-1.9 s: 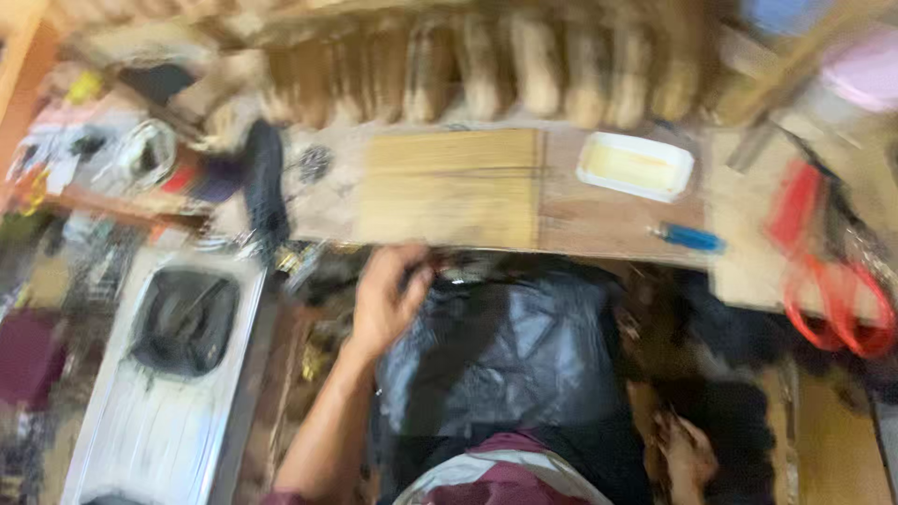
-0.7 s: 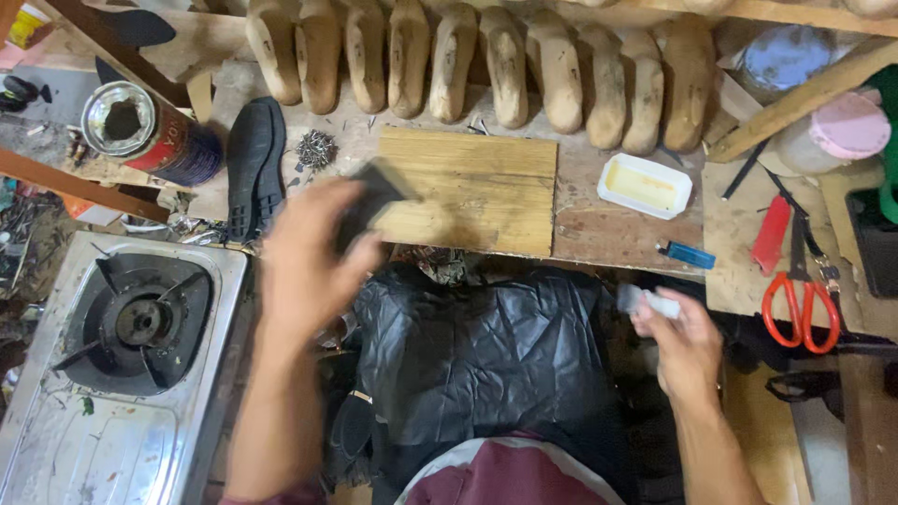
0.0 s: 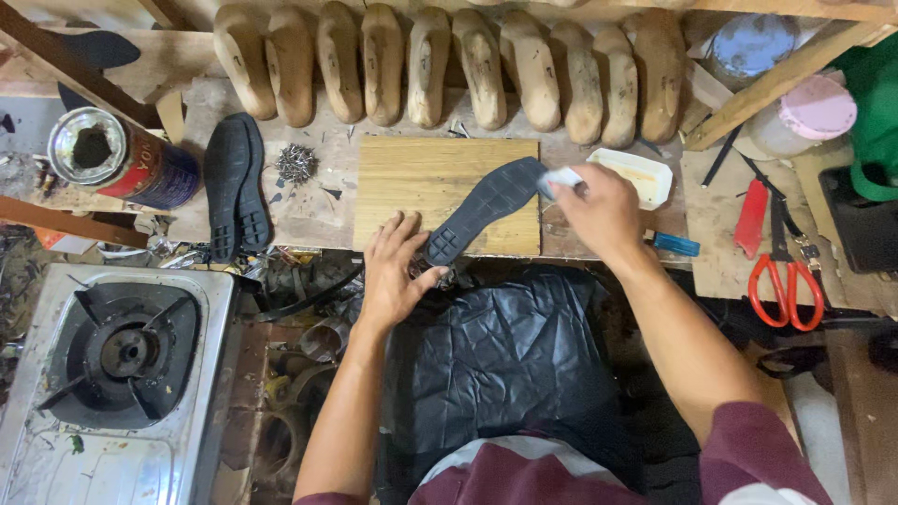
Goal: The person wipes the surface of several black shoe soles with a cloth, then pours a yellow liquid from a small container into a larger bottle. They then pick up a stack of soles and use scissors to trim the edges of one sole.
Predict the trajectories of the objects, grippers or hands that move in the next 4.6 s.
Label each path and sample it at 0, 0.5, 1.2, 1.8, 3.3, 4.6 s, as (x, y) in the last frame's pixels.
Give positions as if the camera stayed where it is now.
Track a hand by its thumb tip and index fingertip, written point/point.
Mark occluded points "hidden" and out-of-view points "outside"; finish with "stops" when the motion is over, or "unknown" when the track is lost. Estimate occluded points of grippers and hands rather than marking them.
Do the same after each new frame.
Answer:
small white-grey wiping cloth: (558, 181) (467, 192) (511, 198) (485, 193) (507, 186) (488, 209)
left hand: (445, 273)/(425, 232) (445, 272)/(425, 233) (446, 269)/(426, 234) (457, 257)/(432, 223) (456, 253)/(427, 221) (461, 280)/(426, 260)
right hand: (555, 185)/(563, 175) (469, 193)/(465, 186) (511, 201)/(512, 191) (492, 192)/(487, 180) (509, 190)/(507, 178) (495, 213)/(487, 202)

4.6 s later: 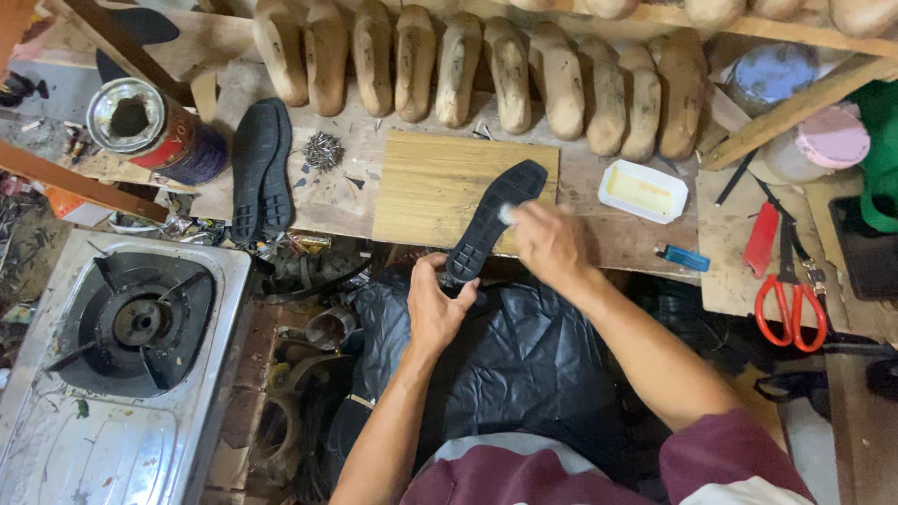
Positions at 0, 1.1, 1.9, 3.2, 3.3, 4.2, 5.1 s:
black shoe sole: (491, 222) (582, 361) (716, 480) (693, 497) (693, 497) hidden hidden
black shoe sole: (254, 168) hidden hidden hidden hidden (253, 160) (500, 201)
small white-grey wiping cloth: (508, 213) (627, 373) (729, 501) hidden hidden (651, 364) (670, 193)
left hand: (475, 280)/(443, 258) (540, 387)/(537, 362) (562, 399)/(566, 387) (561, 400)/(565, 391) (561, 401)/(566, 391) (270, 215)/(231, 186) (452, 253)/(454, 237)
right hand: (515, 217)/(508, 206) (603, 436)/(642, 389) (741, 495)/(760, 494) outside outside (639, 350)/(646, 350) (666, 195)/(673, 181)

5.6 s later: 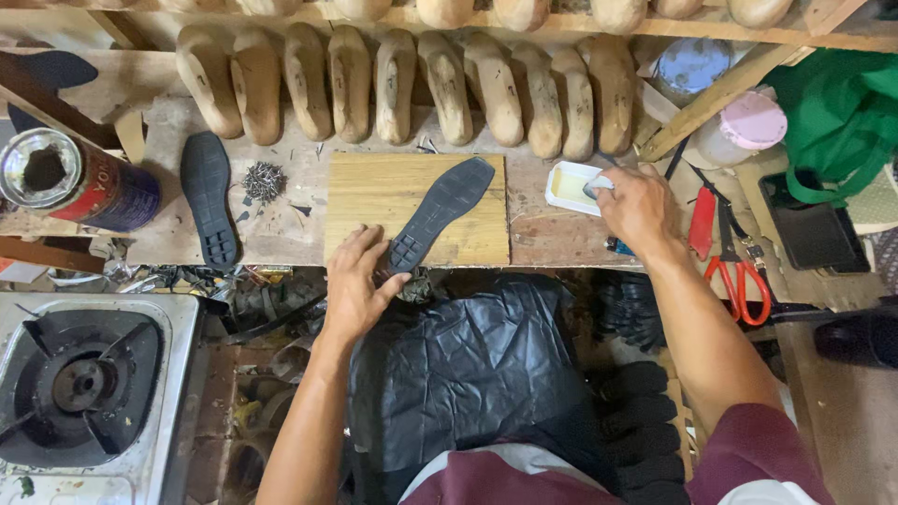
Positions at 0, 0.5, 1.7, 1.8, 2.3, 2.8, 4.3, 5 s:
black shoe sole: (439, 213) (448, 210) (447, 203) (448, 204) (443, 203) (445, 189) (449, 200) (441, 229)
small white-grey wiping cloth: (598, 185) (530, 172) (474, 188) (493, 162) (434, 193) (416, 220) (474, 192) (469, 161)
left hand: (405, 278)/(385, 238) (425, 278)/(404, 240) (423, 271)/(405, 236) (426, 269)/(407, 234) (414, 262)/(387, 213) (411, 263)/(382, 209) (439, 265)/(406, 235) (408, 288)/(400, 268)
right hand: (595, 187)/(595, 179) (518, 174)/(524, 161) (473, 189)/(471, 179) (475, 180)/(473, 169) (437, 182)/(428, 181) (422, 228)/(414, 220) (478, 193)/(476, 181) (464, 161)/(460, 155)

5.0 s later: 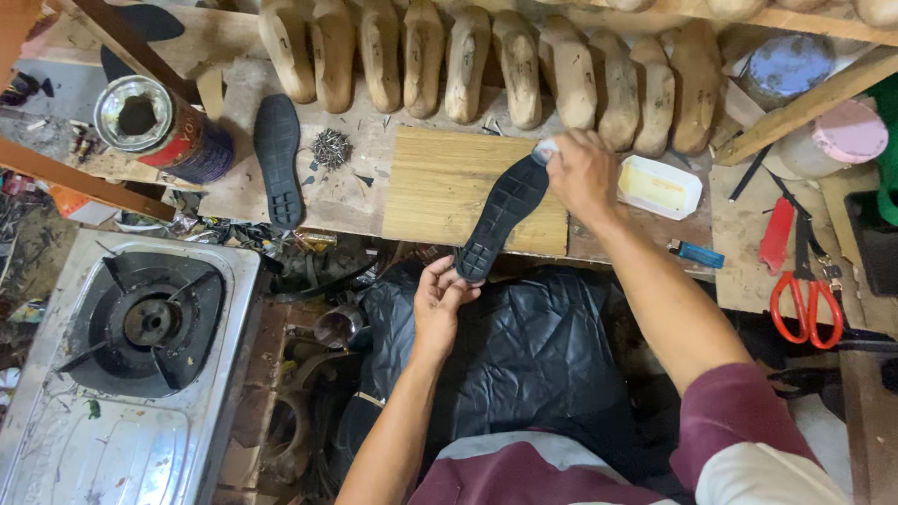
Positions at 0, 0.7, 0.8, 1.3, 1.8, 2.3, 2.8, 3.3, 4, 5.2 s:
black shoe sole: (502, 217) (505, 220) (504, 220) (519, 239) (572, 316) outside outside outside hidden hidden
black shoe sole: (278, 160) (278, 160) (278, 160) (278, 160) (278, 160) hidden hidden hidden (277, 165) (485, 203)
small white-grey wiping cloth: (544, 150) (503, 263) (537, 245) (567, 288) (609, 326) outside outside (713, 501) (677, 387) (675, 196)
left hand: (463, 273)/(455, 253) (463, 281)/(456, 256) (463, 283)/(457, 257) (505, 314)/(491, 280) (567, 397)/(539, 334) (544, 416)/(546, 371) (536, 411)/(537, 370) (529, 405)/(533, 373) (321, 220)/(282, 197) (455, 260)/(444, 242)
right hand: (539, 150)/(536, 143) (512, 258)/(510, 244) (530, 253)/(535, 232) (580, 286)/(579, 266) (596, 385)/(623, 332) outside outside outside (671, 378)/(681, 369) (664, 192)/(673, 180)

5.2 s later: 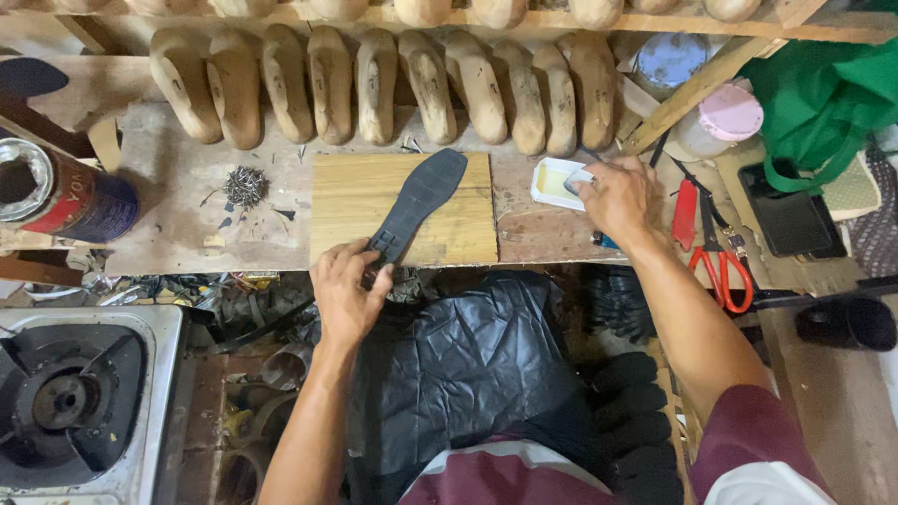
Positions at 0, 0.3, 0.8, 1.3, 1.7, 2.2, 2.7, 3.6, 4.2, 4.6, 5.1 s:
black shoe sole: (414, 210) (414, 209) (417, 207) (413, 201) (414, 201) (412, 201) (412, 192) (408, 194) (411, 188) (407, 202) (409, 208)
small white-grey wiping cloth: (578, 181) (583, 178) (459, 173) (442, 129) (439, 129) (435, 166) (378, 205) (399, 224) (373, 223) (447, 124) (440, 170)
left hand: (387, 270)/(374, 254) (389, 270)/(367, 239) (393, 274)/(371, 237) (389, 271)/(368, 234) (389, 270)/(367, 234) (388, 268)/(367, 232) (387, 265)/(352, 215) (379, 262)/(336, 204) (390, 256)/(362, 224) (386, 261)/(357, 229) (389, 267)/(360, 235)
right hand: (568, 179)/(574, 167) (576, 177)/(583, 162) (454, 177)/(456, 167) (432, 130)/(433, 120) (427, 135)/(425, 125) (422, 177)/(423, 170) (381, 198)/(377, 191) (404, 227)/(391, 227) (381, 214)/(370, 210) (434, 119)/(431, 105) (431, 174)/(423, 167)

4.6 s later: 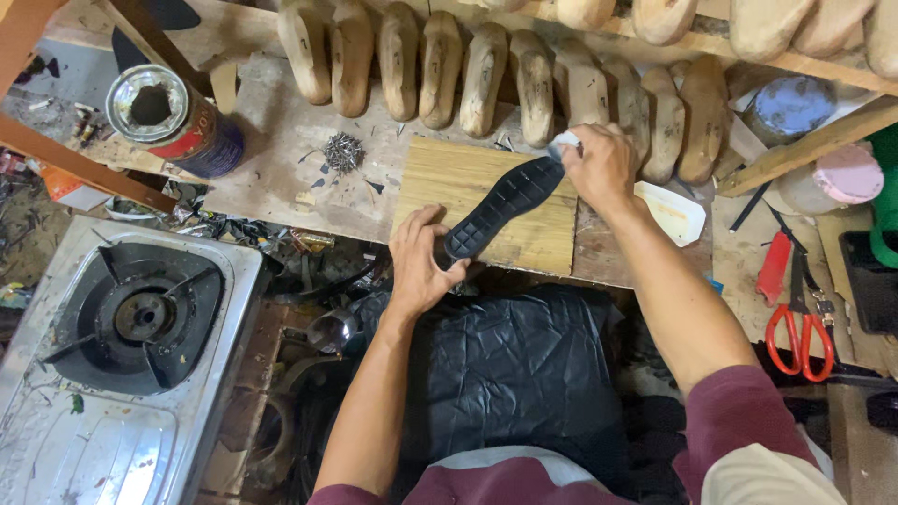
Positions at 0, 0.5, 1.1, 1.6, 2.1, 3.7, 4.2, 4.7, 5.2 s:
black shoe sole: (498, 209) (497, 215) (521, 233) (531, 254) (637, 471) outside stops
small white-grey wiping cloth: (563, 143) (546, 187) (559, 284) (569, 277) (667, 501) outside outside outside outside
left hand: (468, 263)/(448, 226) (468, 269)/(449, 233) (501, 297)/(485, 264) (514, 322)/(506, 289) (451, 332)/(443, 318) (464, 332)/(447, 320) (483, 324)/(471, 311) unknown
right hand: (551, 136)/(552, 121) (537, 189)/(530, 181) (574, 293)/(575, 269) (565, 325)/(591, 280) outside outside outside outside outside

